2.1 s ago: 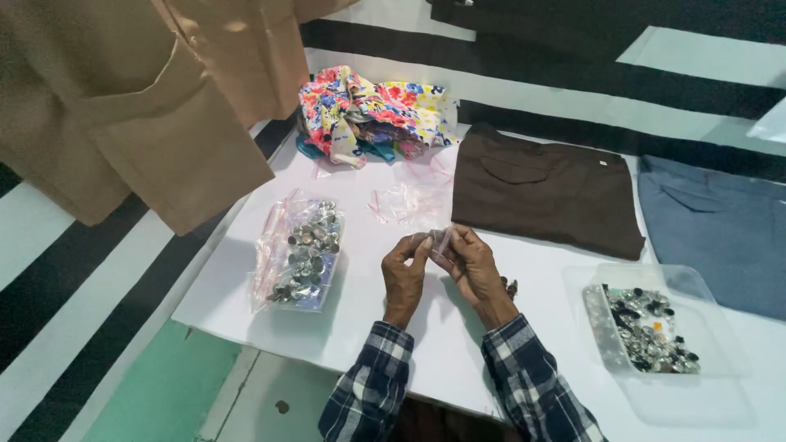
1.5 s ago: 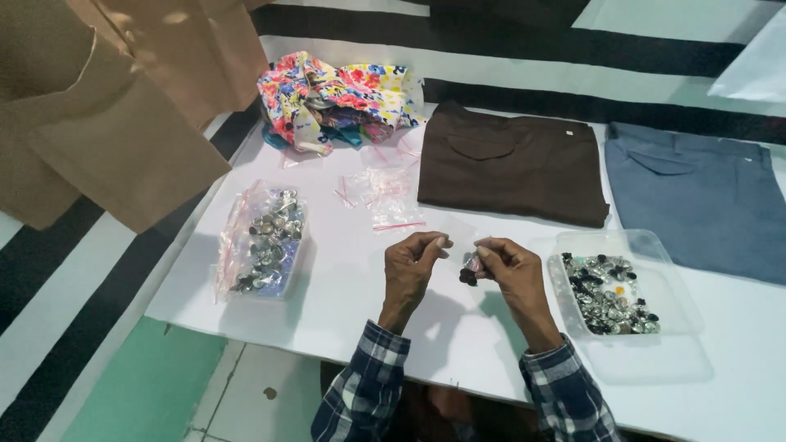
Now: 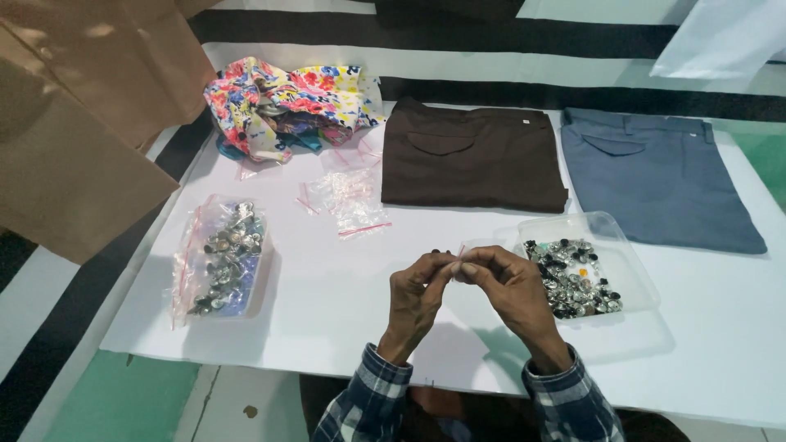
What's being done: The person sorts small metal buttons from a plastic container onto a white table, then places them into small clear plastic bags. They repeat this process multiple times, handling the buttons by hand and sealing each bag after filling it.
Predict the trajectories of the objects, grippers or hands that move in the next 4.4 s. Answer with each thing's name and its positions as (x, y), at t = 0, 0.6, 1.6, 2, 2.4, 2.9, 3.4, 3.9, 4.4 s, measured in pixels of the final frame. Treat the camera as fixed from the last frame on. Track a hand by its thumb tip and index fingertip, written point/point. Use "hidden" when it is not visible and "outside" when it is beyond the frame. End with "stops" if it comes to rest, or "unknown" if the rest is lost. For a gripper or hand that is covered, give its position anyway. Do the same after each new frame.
small clear zip bag: (459, 260) (460, 252) (488, 301) (490, 297) (482, 295) (484, 319) (481, 307) (470, 294) (453, 281)
left hand: (460, 263)/(464, 262) (448, 262)/(451, 264) (475, 304)/(491, 292) (468, 304)/(484, 313) (477, 312)/(481, 289) (479, 333)/(481, 316) (455, 308)/(471, 315) (453, 311)/(463, 307) (434, 302)/(444, 301)
right hand: (461, 265)/(456, 255) (476, 264)/(482, 254) (502, 305)/(490, 309) (499, 316)/(490, 308) (512, 298)/(493, 309) (508, 317)/(500, 334) (501, 315)/(491, 313) (481, 303)/(475, 310) (474, 295)/(467, 302)

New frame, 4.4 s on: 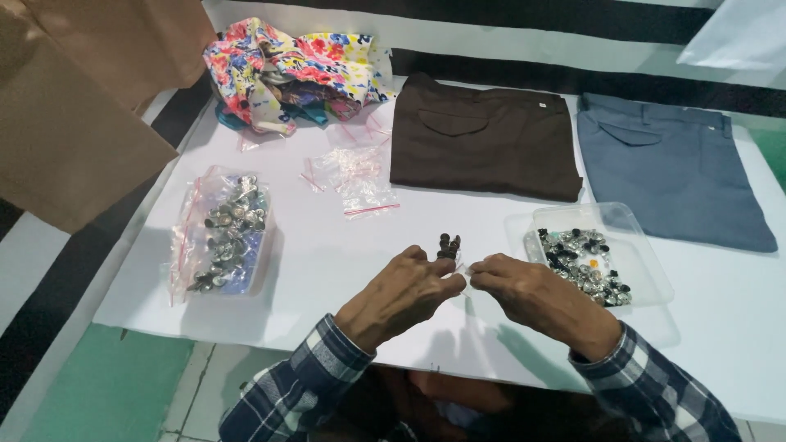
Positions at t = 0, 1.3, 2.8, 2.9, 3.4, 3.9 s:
small clear zip bag: (464, 269) (436, 246) (425, 244) stops
left hand: (444, 289)/(453, 289) (423, 252)/(428, 246) (416, 241)/(418, 237) (417, 240)/(419, 236) (417, 243)/(420, 240) (411, 242)/(413, 237)
right hand: (485, 284)/(478, 291) (460, 272)/(452, 262) (457, 248)/(450, 234) (460, 249)/(452, 236) (465, 248)/(460, 239) (467, 252)/(461, 242)

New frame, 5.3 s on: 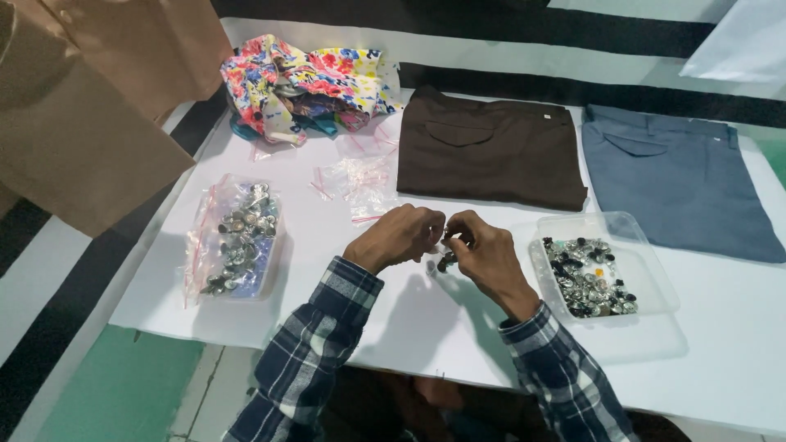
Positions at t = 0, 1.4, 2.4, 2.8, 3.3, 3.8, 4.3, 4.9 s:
left hand: (432, 248)/(434, 246) (424, 248)/(426, 243) (430, 245)/(434, 241) (415, 246)/(420, 243) (430, 248)/(433, 243) (412, 243)/(418, 238) (409, 246)/(414, 242) (420, 248)/(426, 244)
right hand: (453, 242)/(448, 227) (457, 265)/(454, 259) (451, 238)/(446, 223) (447, 254)/(442, 246) (454, 241)/(446, 230) (460, 241)/(452, 231) (452, 268)/(445, 258) (445, 239)/(445, 222)

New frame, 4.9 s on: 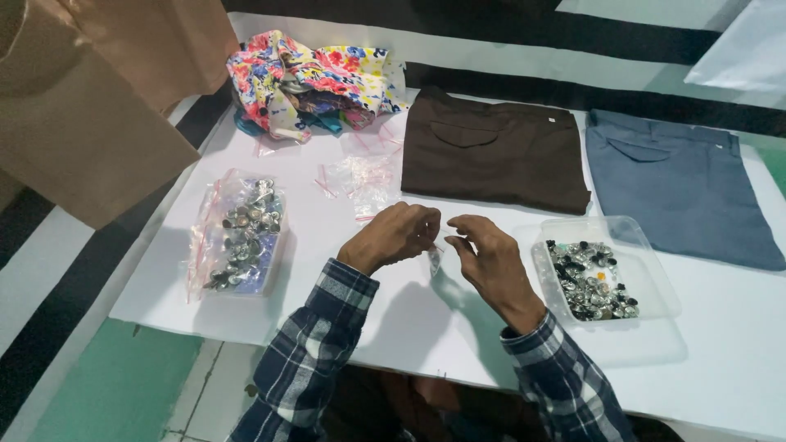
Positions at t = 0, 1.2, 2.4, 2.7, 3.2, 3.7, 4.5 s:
small clear zip bag: (435, 253) (446, 264) (280, 193) (256, 195) (255, 199) stops
left hand: (425, 246)/(431, 242) (458, 269)/(458, 255) (229, 171)/(230, 170) (214, 175)/(205, 170) (214, 181)/(210, 178) (217, 179)/(212, 176) (355, 170)/(355, 163)
right hand: (451, 238)/(450, 221) (464, 262)/(461, 256) (288, 201)/(291, 193) (261, 194)/(269, 192) (264, 197)/(269, 193) (270, 193)/(273, 195) (396, 208)/(391, 205)

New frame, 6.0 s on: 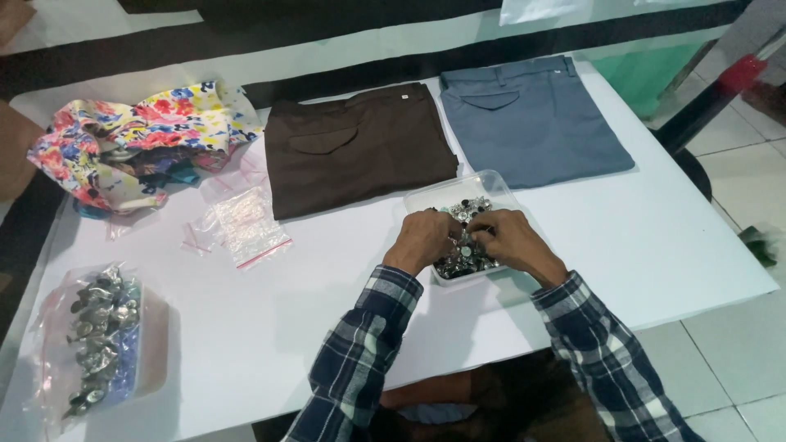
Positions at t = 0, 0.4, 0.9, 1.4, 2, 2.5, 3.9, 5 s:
left hand: (448, 245)/(457, 238) (459, 226)/(462, 220) (451, 222)/(463, 210) (449, 245)/(455, 241) (457, 238)/(460, 238) (457, 233)/(464, 227) (335, 263)/(338, 254) (432, 237)/(441, 236)
right hand: (474, 236)/(465, 229) (474, 228)/(465, 220) (471, 247)/(459, 236) (473, 232)/(466, 227) (479, 237)/(466, 230) (472, 230)/(460, 217) (353, 258)/(354, 251) (452, 240)/(447, 239)

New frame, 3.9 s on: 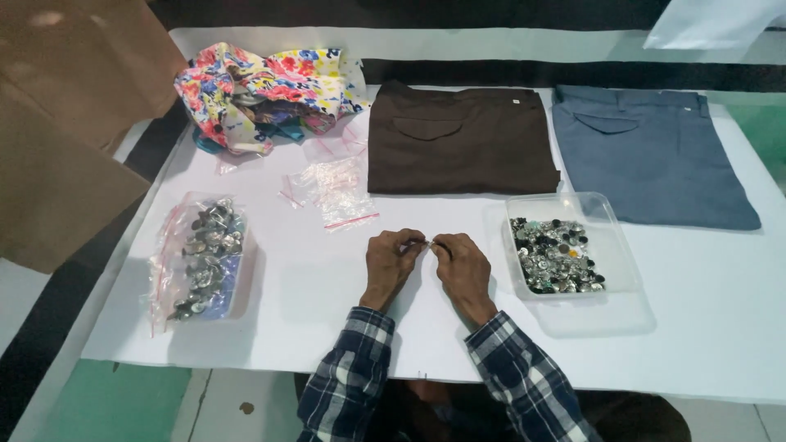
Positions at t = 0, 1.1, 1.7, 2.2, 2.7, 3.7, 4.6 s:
left hand: (417, 246)/(423, 238) (521, 245)/(530, 246) (535, 243)/(532, 247) (541, 240)/(547, 243) (540, 228)/(550, 227) (410, 254)/(416, 248) (417, 249)/(415, 236)
right hand: (435, 245)/(436, 238) (538, 254)/(532, 251) (558, 255)/(545, 244) (572, 252)/(558, 252) (569, 246)/(559, 234) (444, 260)/(440, 251) (435, 248)/(438, 240)

